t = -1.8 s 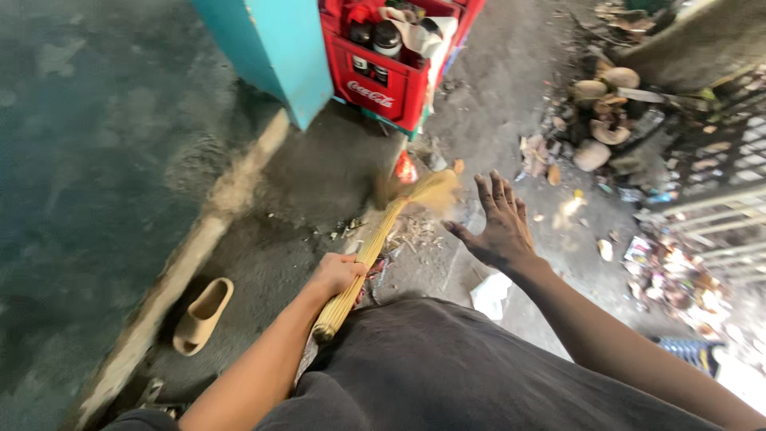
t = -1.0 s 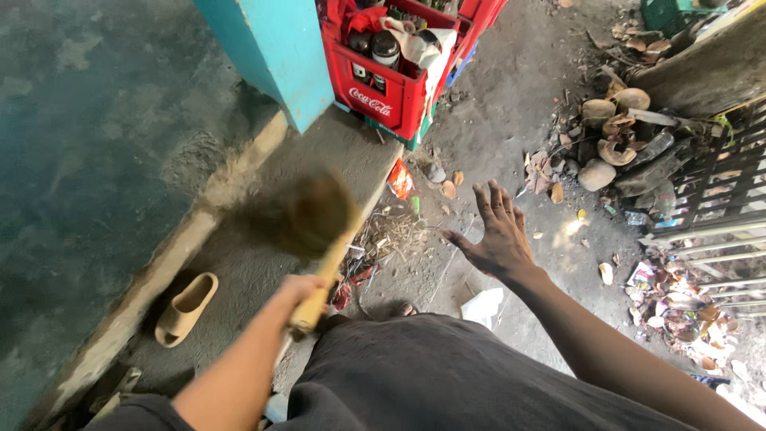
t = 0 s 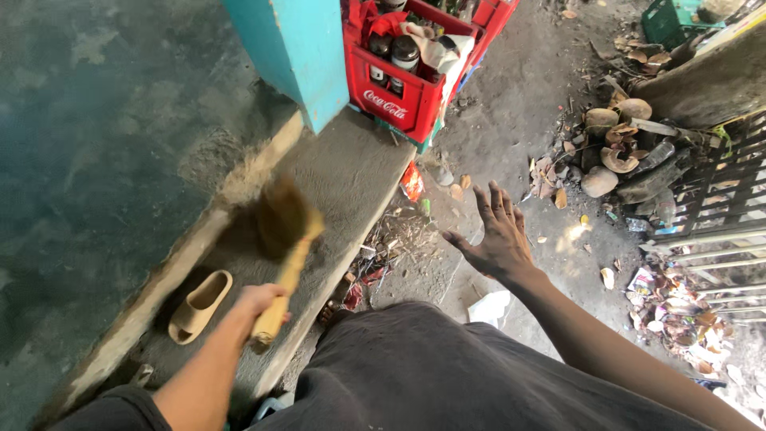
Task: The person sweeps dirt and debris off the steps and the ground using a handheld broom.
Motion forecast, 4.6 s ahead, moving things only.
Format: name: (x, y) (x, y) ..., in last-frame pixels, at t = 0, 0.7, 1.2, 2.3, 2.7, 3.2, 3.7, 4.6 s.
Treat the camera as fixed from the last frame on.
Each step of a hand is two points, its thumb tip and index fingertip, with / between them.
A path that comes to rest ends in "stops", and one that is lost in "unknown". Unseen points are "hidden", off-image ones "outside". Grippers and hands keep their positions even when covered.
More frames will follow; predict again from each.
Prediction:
straw hand broom: (294, 261) (282, 221) (290, 196) (328, 173) (362, 206) (386, 234) (299, 243) (324, 295)
left hand: (283, 288)/(282, 297) (271, 258)/(276, 259) (277, 223)/(283, 236) (333, 194)/(331, 199) (344, 234)/(343, 235) (379, 251)/(381, 251) (303, 278)/(295, 268) (348, 332)/(344, 340)
right hand: (444, 237)/(479, 184) (419, 228)/(451, 171) (420, 216)/(465, 169) (464, 204)/(495, 158) (498, 207)/(525, 162) (470, 220)/(490, 171) (440, 242)/(453, 190) (458, 257)/(454, 204)

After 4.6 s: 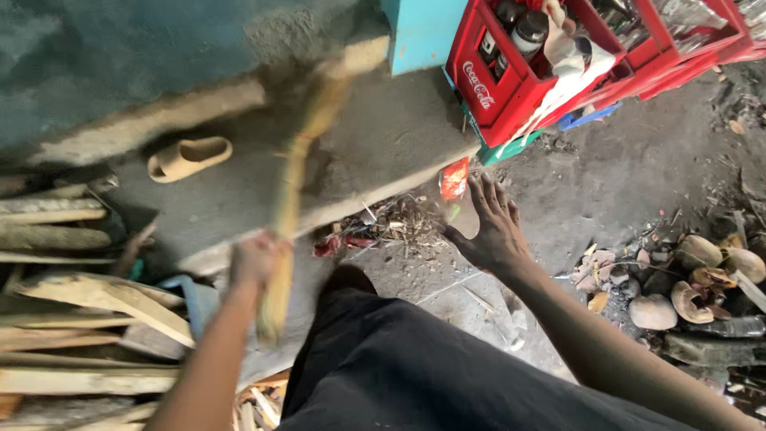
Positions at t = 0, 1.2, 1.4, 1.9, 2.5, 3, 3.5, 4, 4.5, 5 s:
straw hand broom: (290, 192) (402, 349) (322, 385) (254, 371) (246, 342) (345, 269) (431, 348) (463, 315) (492, 228) (451, 247)
pile of twigs and litter: (397, 223) (397, 223) (397, 223) (397, 223) (397, 223) (385, 235) (420, 262) (479, 316) (450, 269) (440, 270)
left hand: (290, 241)/(283, 248) (399, 405)/(386, 369) outside/(334, 409) (262, 379)/(262, 379) (248, 355)/(262, 363) (357, 274)/(355, 278) (425, 364)/(418, 363) (450, 336)/(435, 337) (465, 224)/(458, 221) (429, 252)/(420, 249)
right hand: (441, 231)/(473, 175) (457, 313)/(480, 251) (430, 335)/(446, 270) (423, 367)/(440, 302) (451, 349)/(474, 286) (561, 366)/(601, 316) (571, 358)/(608, 309) (560, 351)/(607, 310) (556, 342)/(608, 311) (573, 359)/(630, 331)

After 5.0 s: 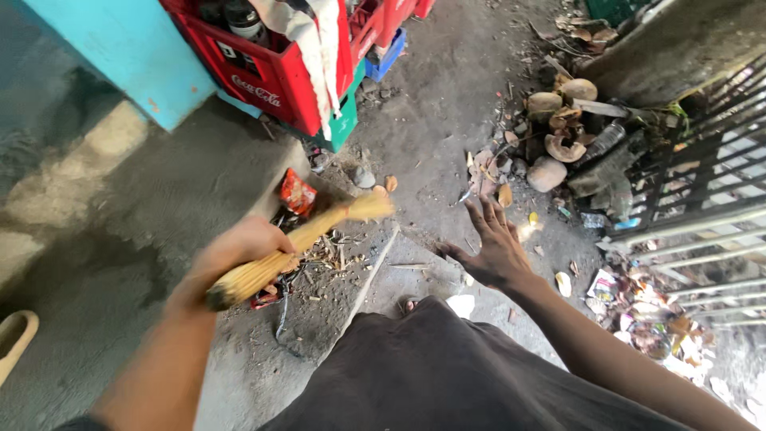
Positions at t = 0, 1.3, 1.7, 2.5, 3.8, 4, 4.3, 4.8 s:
straw hand broom: (311, 232) (294, 265) (338, 291) (275, 259) (288, 296) (252, 288) (237, 316) (278, 331)
red-orange snack wrapper: (297, 192) hidden (309, 257) (270, 266) (270, 266) (270, 266) (270, 266) (312, 254)
pile of twigs and litter: (317, 257) (278, 264) (285, 276) (294, 265) (311, 278) (312, 268) (298, 273) (328, 272)
left hand: (292, 250)/(287, 253) (295, 294)/(286, 286) (329, 319)/(326, 317) (276, 288)/(253, 274) (273, 334)/(268, 336) (247, 345)/(247, 341) (245, 342)/(242, 348) (279, 382)/(275, 372)
right hand: (440, 251)/(469, 199) (443, 259)/(465, 207) (434, 269)/(449, 215) (435, 267)/(455, 216) (425, 262)/(440, 210) (410, 261)/(420, 208) (388, 265)/(393, 209) (403, 262)/(406, 210)

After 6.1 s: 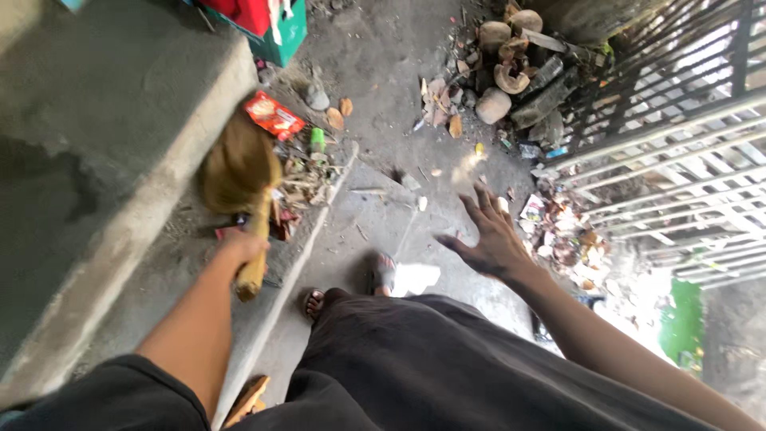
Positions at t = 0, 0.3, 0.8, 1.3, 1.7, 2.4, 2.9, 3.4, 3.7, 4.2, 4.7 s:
straw hand broom: (259, 215) (306, 243) (286, 275) (241, 274) (224, 276) (310, 283) (258, 160) (339, 242) (315, 227) (324, 223) (270, 228)
red-orange snack wrapper: (274, 115) (301, 141) (318, 164) (318, 164) (318, 164) (318, 164) (318, 164) (403, 202) (449, 249) (408, 251) (408, 251)
small green wrapper: (317, 139) (337, 155) (362, 178) (362, 178) (362, 178) (362, 178) (362, 178) (429, 188) (494, 199) (493, 221) hidden
pile of twigs and litter: (299, 186) (338, 209) (381, 251) (371, 245) stops
left hand: (265, 243)/(248, 246) (305, 274)/(293, 271) (273, 327)/(268, 311) (241, 306)/(236, 311) (242, 329)/(235, 322) (295, 330)/(295, 316) (268, 188)/(268, 194) (324, 283)/(320, 283) (301, 281)/(296, 264) (312, 279)/(300, 268) (266, 292)/(251, 283)
right hand: (438, 241)/(462, 194) (439, 246)/(462, 198) (429, 240)/(448, 189) (420, 245)/(435, 191) (420, 246)/(433, 194) (403, 248)/(413, 191) (449, 235)/(470, 183) (477, 226)/(495, 182) (458, 214)/(473, 164) (484, 207)/(500, 163) (467, 205)/(481, 159)

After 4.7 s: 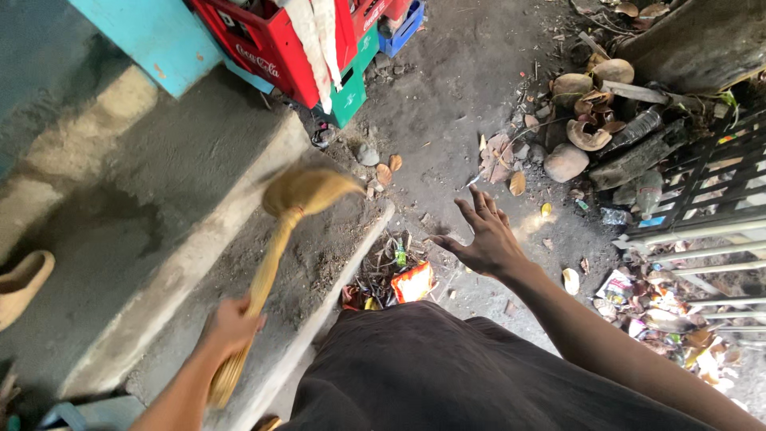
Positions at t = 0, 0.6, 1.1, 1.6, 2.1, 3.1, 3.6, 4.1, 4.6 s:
straw hand broom: (272, 261) (327, 272) (318, 199) (378, 229) (349, 252) (347, 263) (292, 253) (310, 283) (323, 267)
left hand: (262, 319)/(253, 309) (294, 330)/(297, 296) (309, 251)/(305, 237) (344, 290)/(345, 253) (327, 296)/(327, 287) (321, 321)/(324, 286) (295, 274)/(294, 280) (296, 326)/(298, 312) (329, 295)/(327, 298)
right hand: (435, 244)/(456, 199) (435, 247)/(455, 202) (449, 247)/(473, 205) (461, 244)/(484, 204) (461, 249)/(484, 210) (438, 258)/(459, 215) (428, 272)/(448, 227) (410, 279)/(423, 234) (406, 289)/(424, 243)

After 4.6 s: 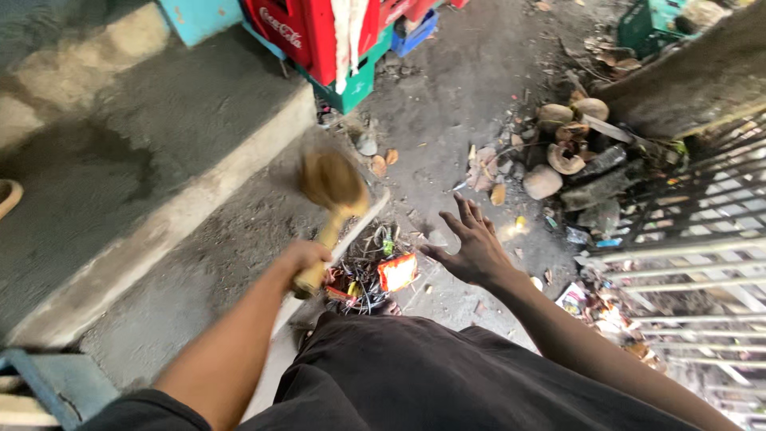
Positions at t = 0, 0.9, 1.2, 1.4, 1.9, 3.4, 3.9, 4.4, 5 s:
straw hand broom: (329, 232) (271, 205) (299, 239) (348, 261) (356, 201) (226, 220) (325, 279) (259, 251) (340, 285)
left hand: (332, 261)/(328, 264) (263, 233)/(268, 237) (293, 271)/(291, 277) (342, 288)/(342, 294) (335, 233)/(340, 230) (211, 256)/(213, 251) (311, 307)/(314, 313) (246, 289)/(247, 280) (321, 306)/(325, 303)
right hand: (424, 252)/(442, 213) (408, 259)/(430, 218) (411, 253)/(433, 213) (413, 255)/(434, 214) (417, 251)/(434, 215) (375, 263)/(389, 214) (366, 264)/(383, 221) (373, 270)/(389, 227) (381, 267)/(397, 227)

